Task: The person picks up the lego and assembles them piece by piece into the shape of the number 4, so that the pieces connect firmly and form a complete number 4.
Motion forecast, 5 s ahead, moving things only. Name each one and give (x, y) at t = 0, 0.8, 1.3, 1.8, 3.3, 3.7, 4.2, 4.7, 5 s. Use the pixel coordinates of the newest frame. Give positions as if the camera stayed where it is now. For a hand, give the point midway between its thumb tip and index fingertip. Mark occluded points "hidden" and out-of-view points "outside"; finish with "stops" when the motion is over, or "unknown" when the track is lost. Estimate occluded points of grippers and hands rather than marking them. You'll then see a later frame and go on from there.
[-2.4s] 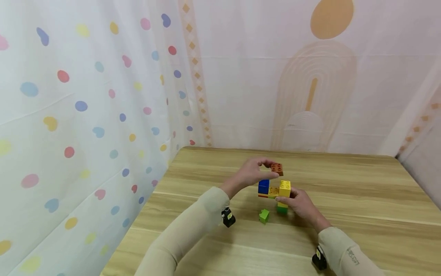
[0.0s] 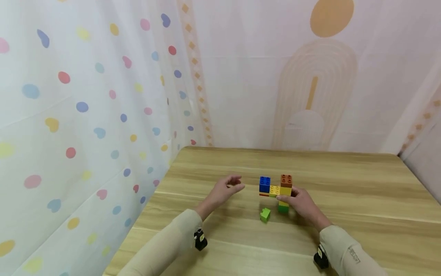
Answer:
lime green lego brick: (265, 214) (265, 214) (267, 214) (268, 223) (264, 175) (265, 177) stops
left hand: (233, 180) (253, 209) (257, 213) (260, 222) (253, 175) (254, 177) (255, 178) stops

